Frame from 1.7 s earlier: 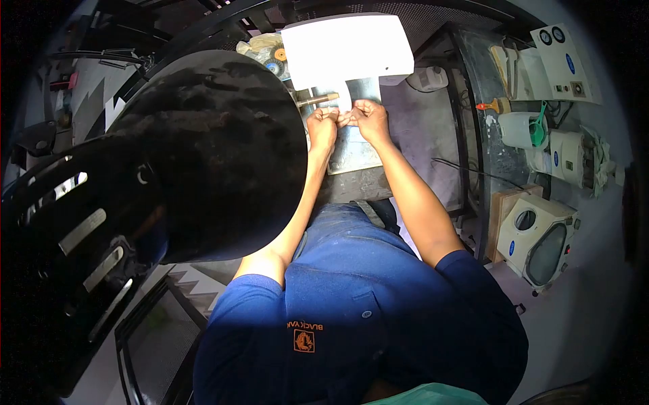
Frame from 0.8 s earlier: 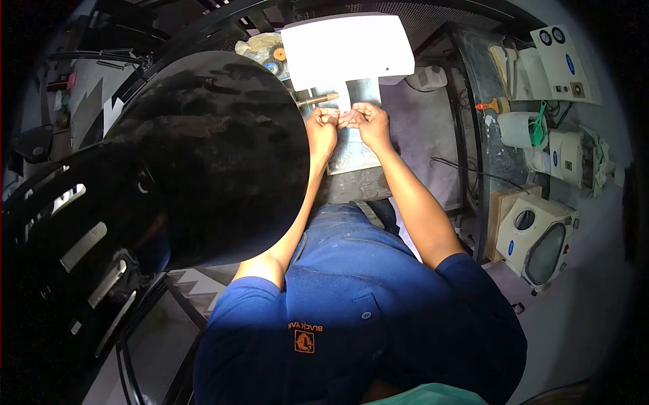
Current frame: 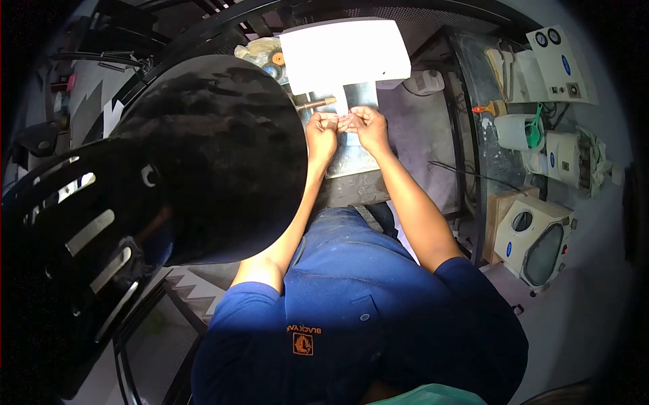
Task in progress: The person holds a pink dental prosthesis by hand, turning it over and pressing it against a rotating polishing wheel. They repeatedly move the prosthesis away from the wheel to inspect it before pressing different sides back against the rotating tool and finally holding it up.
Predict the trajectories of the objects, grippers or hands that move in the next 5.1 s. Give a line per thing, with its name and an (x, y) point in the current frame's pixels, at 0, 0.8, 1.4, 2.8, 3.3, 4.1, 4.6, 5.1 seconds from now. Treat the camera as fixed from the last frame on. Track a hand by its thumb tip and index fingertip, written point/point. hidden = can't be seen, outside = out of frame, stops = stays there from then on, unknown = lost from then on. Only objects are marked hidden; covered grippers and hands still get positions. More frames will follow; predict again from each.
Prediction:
pink dental prosthesis: (343, 120) (317, 155) (283, 203) hidden (273, 184) hidden hidden hidden
left hand: (334, 114)/(335, 113) (308, 170)/(315, 164) (273, 202)/(280, 191) (273, 190)/(275, 186) (272, 185)/(274, 178) (274, 181)/(276, 173) (270, 185)/(274, 183) (284, 180)/(286, 173)
right hand: (351, 111)/(349, 108) (367, 151)/(367, 131) (369, 155)/(367, 134) (358, 147)/(360, 124) (347, 130)/(365, 124) (345, 122)/(363, 118) (355, 141)/(361, 127) (320, 164)/(313, 168)

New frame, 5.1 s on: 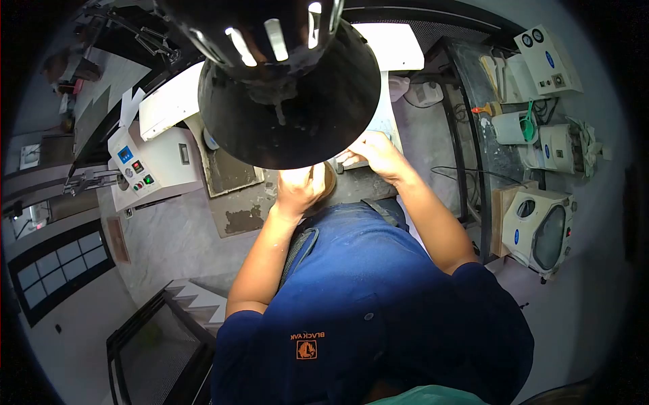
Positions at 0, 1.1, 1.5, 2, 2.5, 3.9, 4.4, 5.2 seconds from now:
left hand: (317, 152)/(320, 144) (352, 112)/(358, 111) stops
right hand: (349, 141)/(342, 146) (360, 111)/(359, 115) (363, 107)/(363, 111) (361, 110)/(360, 113) (359, 111)/(363, 113) (365, 108)/(368, 115) (360, 111)/(358, 113) (360, 110)/(359, 111)

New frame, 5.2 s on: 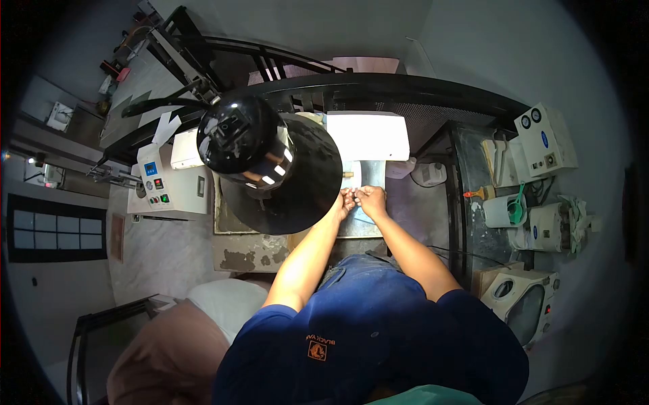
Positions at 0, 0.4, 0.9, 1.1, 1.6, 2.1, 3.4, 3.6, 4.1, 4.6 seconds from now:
pink dental prosthesis: (354, 191) (353, 192) (354, 193) (350, 194) (356, 192) (353, 194) (343, 187) (338, 182) (351, 181) (352, 175)
left hand: (346, 188)/(352, 187) (348, 189)/(353, 188) (348, 192)/(352, 189) (345, 193)/(349, 190) (348, 190)/(353, 188) (346, 191)/(349, 190) (339, 198)/(342, 190) (336, 196)/(340, 188) (346, 195)/(348, 190) (352, 187)/(350, 184)
right hand: (357, 187)/(356, 189) (357, 187)/(356, 190) (354, 187)/(354, 192) (352, 187)/(353, 192) (357, 185)/(357, 188) (355, 187)/(356, 191) (375, 89)/(376, 68) (373, 89)/(376, 69) (369, 92)/(376, 73) (369, 92)/(376, 75)

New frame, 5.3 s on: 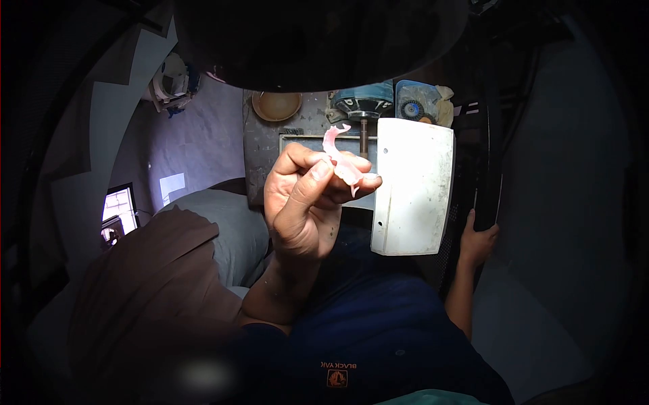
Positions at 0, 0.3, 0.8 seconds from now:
pink dental prosthesis: (340, 161) (340, 151) (355, 151)
left hand: (314, 164)/(323, 159) (313, 158)/(322, 160) (339, 157)/(339, 163)

